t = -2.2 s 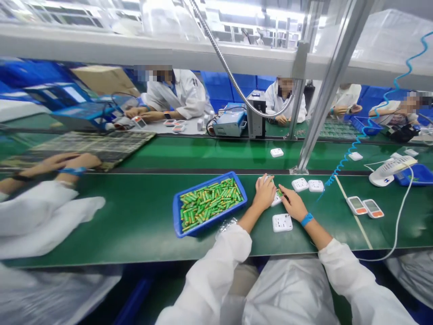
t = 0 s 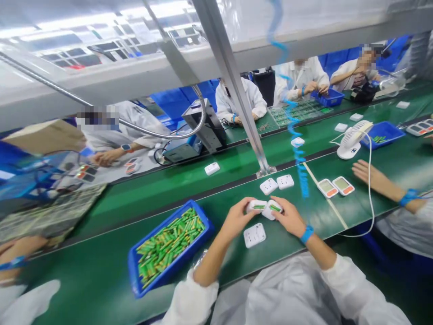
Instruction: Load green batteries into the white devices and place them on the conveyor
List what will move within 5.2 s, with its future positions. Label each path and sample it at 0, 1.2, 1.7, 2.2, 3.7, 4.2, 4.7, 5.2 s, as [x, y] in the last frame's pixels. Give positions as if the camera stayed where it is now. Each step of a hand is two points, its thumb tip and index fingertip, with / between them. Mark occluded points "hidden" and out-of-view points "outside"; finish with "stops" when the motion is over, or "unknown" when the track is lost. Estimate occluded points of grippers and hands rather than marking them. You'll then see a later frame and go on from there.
white device: [272, 209] [337, 176] hidden hidden hidden hidden hidden hidden
white device: [212, 168] [212, 168] [185, 168] [191, 173] [238, 193] [237, 192] [234, 196] [229, 200]
white device: [298, 142] [298, 142] [273, 146] [283, 189] hidden hidden [250, 214] [250, 214]
green batteries: hidden hidden hidden hidden hidden hidden [220, 198] [251, 198]
left hand: [258, 210]/[257, 203] [291, 210]/[298, 201] [190, 161]/[187, 166] [199, 175]/[196, 171] [256, 201]/[256, 191] [254, 198]/[256, 190] unknown
right hand: [273, 212]/[269, 198] [307, 168]/[304, 166] [275, 153]/[278, 144] [295, 196]/[298, 182] [182, 226]/[179, 230] [190, 223]/[191, 227] [219, 203]/[222, 201] [248, 198]/[250, 200]

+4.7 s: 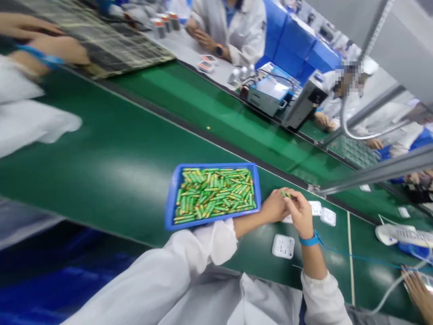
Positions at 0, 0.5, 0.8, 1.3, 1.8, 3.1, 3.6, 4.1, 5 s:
green batteries: [286, 194] [298, 210] [297, 210] [296, 207] [297, 208] hidden hidden hidden [295, 208]
green batteries: hidden hidden hidden hidden hidden hidden hidden [288, 203] [293, 224]
right hand: [285, 199]/[283, 196] [296, 209]/[293, 210] [299, 213]/[295, 210] [296, 216]/[291, 209] [302, 209]/[300, 206] [239, 188]/[236, 190] [238, 193]/[233, 194] [287, 205]/[284, 202] [295, 238]/[289, 226]

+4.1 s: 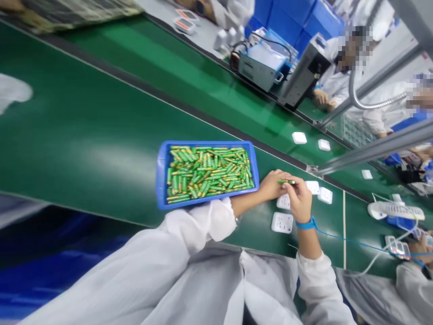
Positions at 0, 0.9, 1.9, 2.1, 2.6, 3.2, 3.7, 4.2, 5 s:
white device: hidden [289, 188] [290, 187] [290, 187] [290, 187] [287, 188] [295, 208] [342, 244] [354, 240]
white device: [284, 202] [284, 202] [286, 202] [286, 202] [286, 202] [282, 202] [327, 224] [347, 240] [360, 243]
white device: [299, 137] [299, 137] [299, 137] [299, 137] [299, 137] [299, 137] [299, 137] [299, 137] [233, 99]
green batteries: [286, 182] [291, 203] [296, 204] [295, 204] [291, 203] [287, 203] hidden hidden hidden
right hand: [286, 184]/[283, 182] [293, 216]/[286, 205] [301, 207]/[297, 203] [300, 205]/[298, 199] [297, 213]/[290, 198] [275, 204]/[287, 196] [325, 225]/[326, 219] [338, 247]/[343, 232] [307, 240]/[307, 227]

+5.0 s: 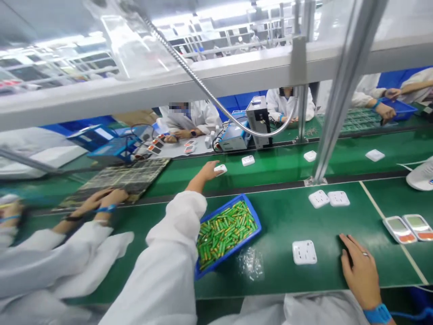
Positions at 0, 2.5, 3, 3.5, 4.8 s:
white device: [220, 169] [290, 169] [294, 225] [286, 210] [299, 191]
white device: [248, 161] [291, 173] [297, 224] [293, 224] hidden
white device: [310, 156] [310, 156] [333, 161] [334, 161] [339, 228]
left hand: [229, 173]/[224, 165] [282, 178]/[286, 166] [288, 235]/[292, 220] [291, 224]/[284, 203] [306, 196]/[295, 184]
right hand: [343, 253]/[337, 236] [344, 249]/[334, 239] [333, 167]/[334, 162] [328, 163]/[334, 157] [335, 233]/[338, 216]

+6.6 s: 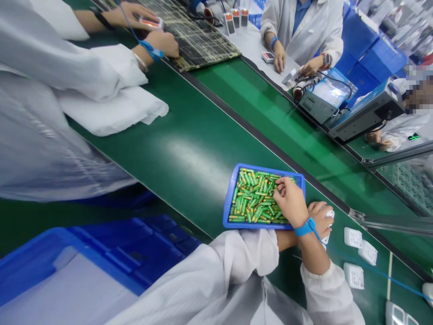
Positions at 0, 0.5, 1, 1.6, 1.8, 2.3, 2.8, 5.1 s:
green batteries: hidden hidden [328, 208] [330, 217] [330, 218] [327, 215] [331, 217] hidden
left hand: [332, 229]/[332, 226] [330, 228]/[334, 225] [327, 212]/[328, 206] [322, 219]/[329, 209] stops
right hand: [277, 191]/[275, 185] [275, 190]/[271, 187] [329, 208]/[330, 202] [332, 219]/[330, 214] [334, 225]/[329, 217] [330, 229]/[325, 215] [337, 219]/[335, 214] [291, 196]/[295, 189]

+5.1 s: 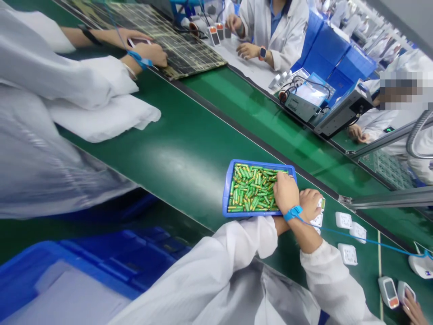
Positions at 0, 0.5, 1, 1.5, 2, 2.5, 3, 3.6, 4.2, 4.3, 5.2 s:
green batteries: hidden hidden [326, 211] [324, 220] [329, 219] [324, 213] [325, 224] [322, 221] [320, 218] stops
right hand: [283, 187]/[287, 180] [273, 188]/[276, 187] [323, 212]/[323, 211] [325, 222]/[324, 219] [330, 222]/[328, 218] [330, 221]/[328, 216] [331, 219]/[327, 217] [326, 226]/[321, 221] [321, 221]/[320, 215] [322, 222]/[320, 217] [322, 228]/[318, 216]

